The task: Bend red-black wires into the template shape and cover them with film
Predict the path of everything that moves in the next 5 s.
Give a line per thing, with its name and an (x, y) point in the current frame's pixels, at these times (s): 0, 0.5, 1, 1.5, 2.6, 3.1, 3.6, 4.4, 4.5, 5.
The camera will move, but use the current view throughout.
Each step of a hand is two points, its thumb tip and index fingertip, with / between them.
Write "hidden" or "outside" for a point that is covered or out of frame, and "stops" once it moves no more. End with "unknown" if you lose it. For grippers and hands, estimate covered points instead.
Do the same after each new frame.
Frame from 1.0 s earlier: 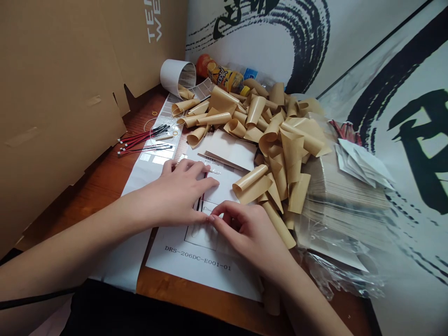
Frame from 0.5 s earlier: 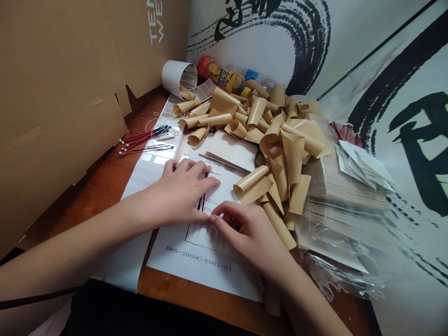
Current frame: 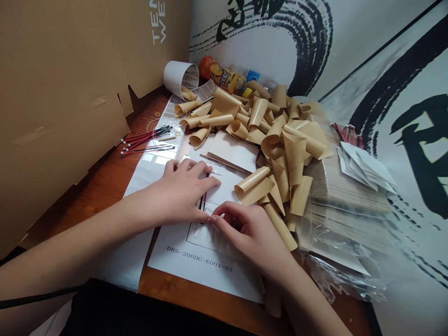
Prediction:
left hand: (214, 216)/(218, 186) (213, 216)/(217, 186) (213, 216)/(218, 185) (213, 216)/(218, 184) (212, 219)/(218, 184) (213, 220)/(219, 184) (208, 216)/(217, 185) (207, 203)/(217, 186) (211, 208)/(217, 186) (210, 214)/(218, 186)

